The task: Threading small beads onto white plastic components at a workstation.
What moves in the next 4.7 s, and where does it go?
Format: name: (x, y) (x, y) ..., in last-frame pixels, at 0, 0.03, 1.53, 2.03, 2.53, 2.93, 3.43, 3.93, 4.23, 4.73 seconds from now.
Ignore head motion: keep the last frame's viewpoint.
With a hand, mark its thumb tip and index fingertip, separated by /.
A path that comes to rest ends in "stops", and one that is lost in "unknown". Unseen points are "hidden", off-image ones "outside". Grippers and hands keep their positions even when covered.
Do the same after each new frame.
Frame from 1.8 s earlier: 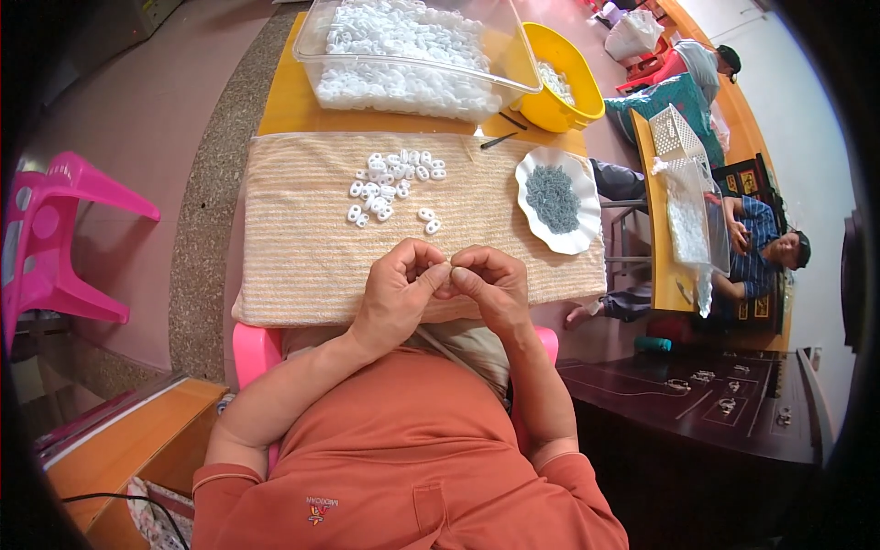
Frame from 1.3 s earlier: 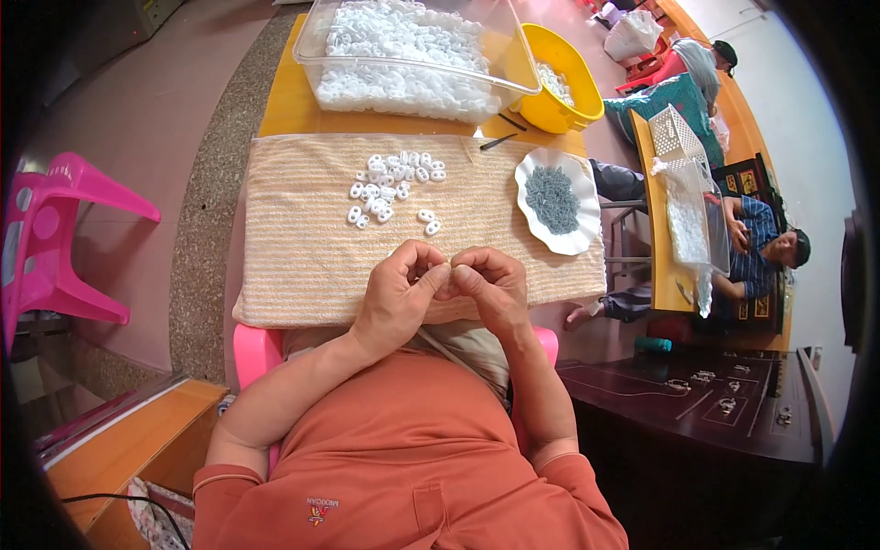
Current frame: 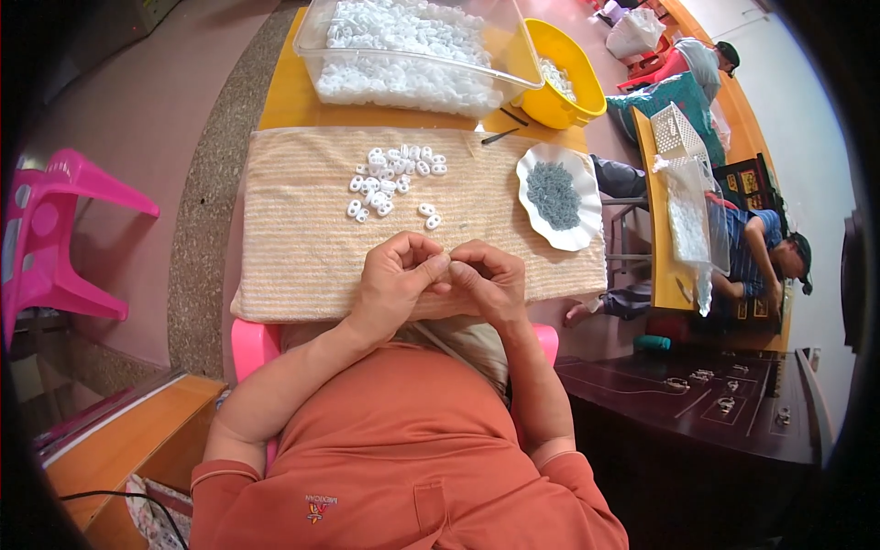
small white plastic insert: hidden hidden (445, 259) (445, 260) (446, 260) (447, 260) (429, 237) (409, 218) stops
tiny metal spring: hidden hidden (449, 258) (449, 258) (450, 257) (450, 257) (433, 237) (413, 218) stops
left hand: (443, 256)/(442, 256) (443, 257)/(443, 255) (442, 263)/(446, 255) (443, 265)/(447, 256) (448, 273)/(449, 264) (446, 264)/(448, 258) (426, 240)/(430, 232) (404, 225)/(407, 211) stops
right hand: (454, 267)/(450, 261) (455, 266)/(451, 260) (456, 262)/(451, 259) (455, 265)/(449, 263) (456, 267)/(448, 273) (458, 261)/(447, 262) (455, 267)/(450, 252) (451, 248)/(451, 237) (443, 232)/(443, 219) (436, 244)/(439, 233)

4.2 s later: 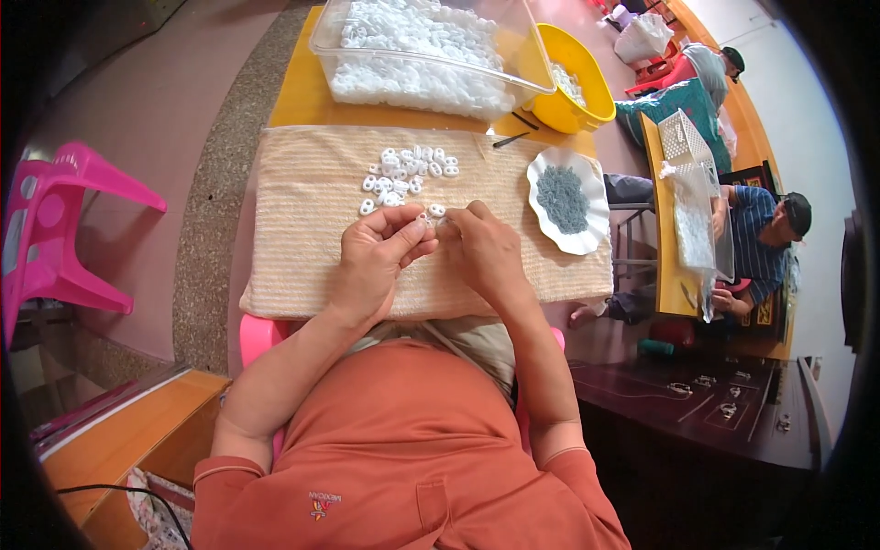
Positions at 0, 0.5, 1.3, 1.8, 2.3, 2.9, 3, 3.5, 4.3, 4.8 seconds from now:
white two-hole plastic housing: (443, 224) (447, 237) (448, 246) (447, 246) (449, 247) (449, 248) (449, 247) (452, 246) stops
small white plastic insert: (424, 217) (421, 216) (428, 225) (429, 226) (430, 226) (432, 229) (432, 229) (433, 229) (435, 233) (439, 237)
tiny metal spring: (429, 219) (427, 217) (432, 227) (433, 227) (435, 227) (436, 230) (436, 230) (437, 230) (439, 234) (443, 237)
right hand: (453, 232)/(454, 219) (446, 243)/(450, 232) (447, 254)/(444, 239) (445, 256)/(444, 239) (446, 257)/(446, 237) (448, 253)/(445, 245) (449, 253)/(446, 244) (451, 255)/(447, 242) (458, 249)/(453, 227) (458, 245)/(452, 228)

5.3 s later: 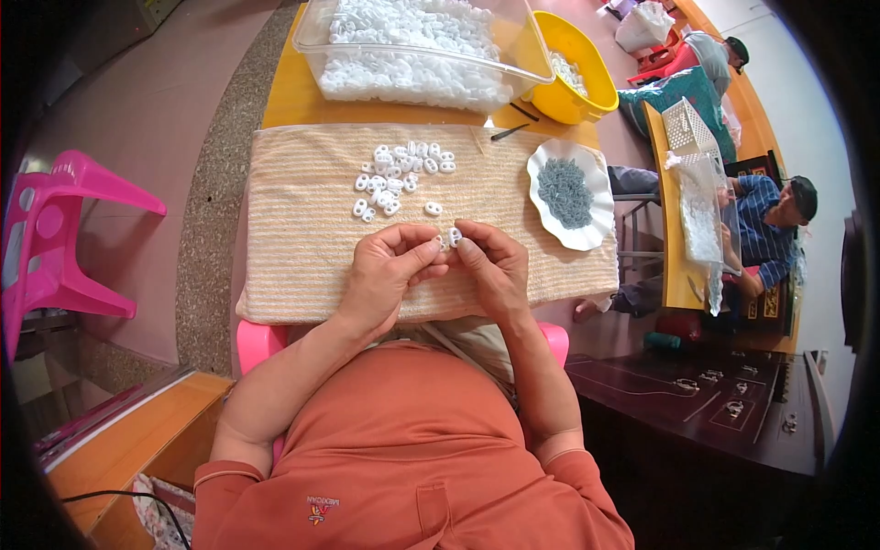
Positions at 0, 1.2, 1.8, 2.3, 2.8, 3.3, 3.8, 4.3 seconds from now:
white two-hole plastic housing: (455, 236) (460, 242) (453, 245) stops
left hand: (432, 243)/(436, 233) (437, 249)/(440, 242) (439, 249)/(443, 243) (439, 251)/(444, 243) (441, 253)/(441, 246) (445, 254)/(444, 247) (448, 260)/(444, 259) (450, 258)/(445, 258)
right hand: (462, 244)/(457, 225) (468, 248)/(460, 229) (463, 253)/(455, 234) (461, 253)/(451, 235) (461, 255)/(452, 236) (464, 256)/(452, 239) (464, 263)/(454, 247) (458, 264)/(447, 245)

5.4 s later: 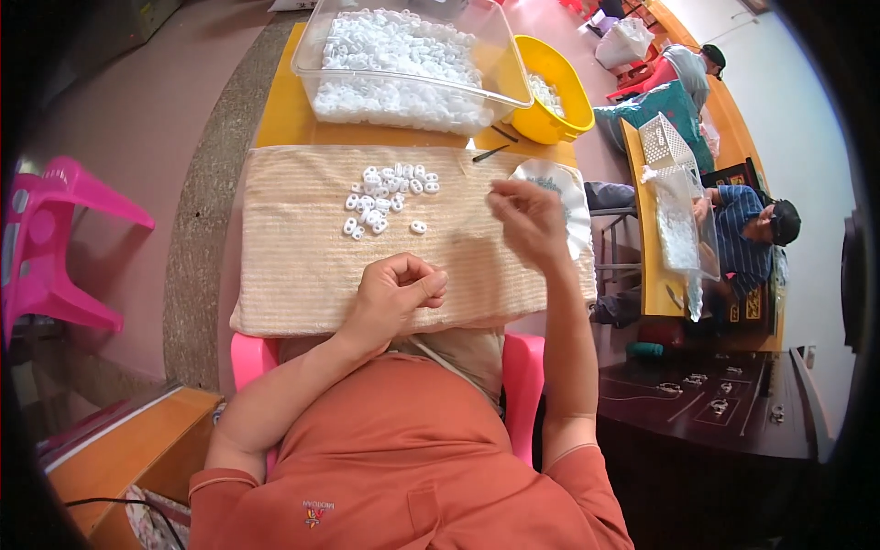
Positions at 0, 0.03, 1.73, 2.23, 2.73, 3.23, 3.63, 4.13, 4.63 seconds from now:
small white plastic insert: hidden hidden (406, 184) (415, 234) (427, 257) stops
right hand: (492, 200)/(492, 189) (484, 206)/(484, 194) (422, 193)/(415, 182) (424, 234)/(426, 224) (435, 270)/(435, 256) (451, 273)/(451, 259) (477, 256)/(477, 243) (466, 248)/(462, 238) (472, 250)/(468, 245)

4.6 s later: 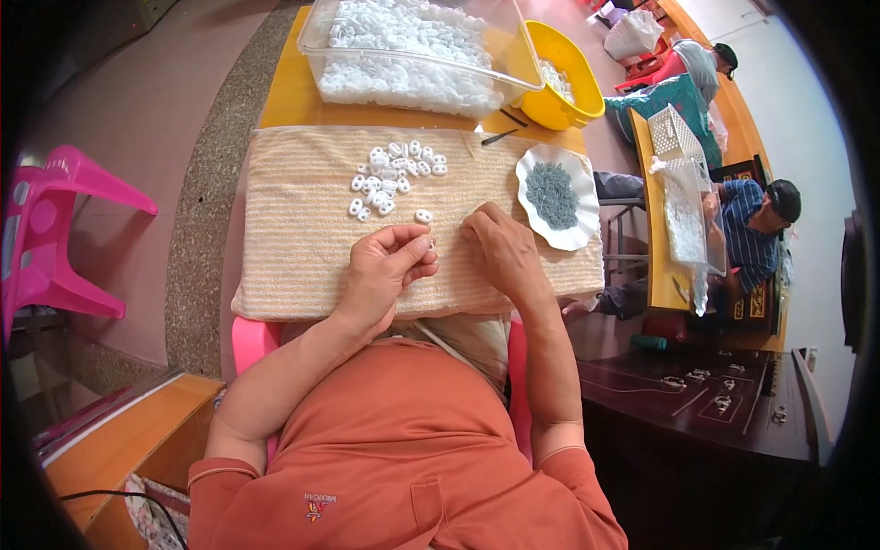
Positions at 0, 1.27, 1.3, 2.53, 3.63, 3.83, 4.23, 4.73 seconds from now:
tiny metal spring: (462, 227) (464, 222) (463, 222) hidden (445, 250) (445, 250) (447, 250) hidden
left hand: (422, 241)/(427, 233) (424, 239)/(429, 236) (425, 240)/(430, 237) (434, 250)/(438, 242) (436, 254)/(440, 246) stops

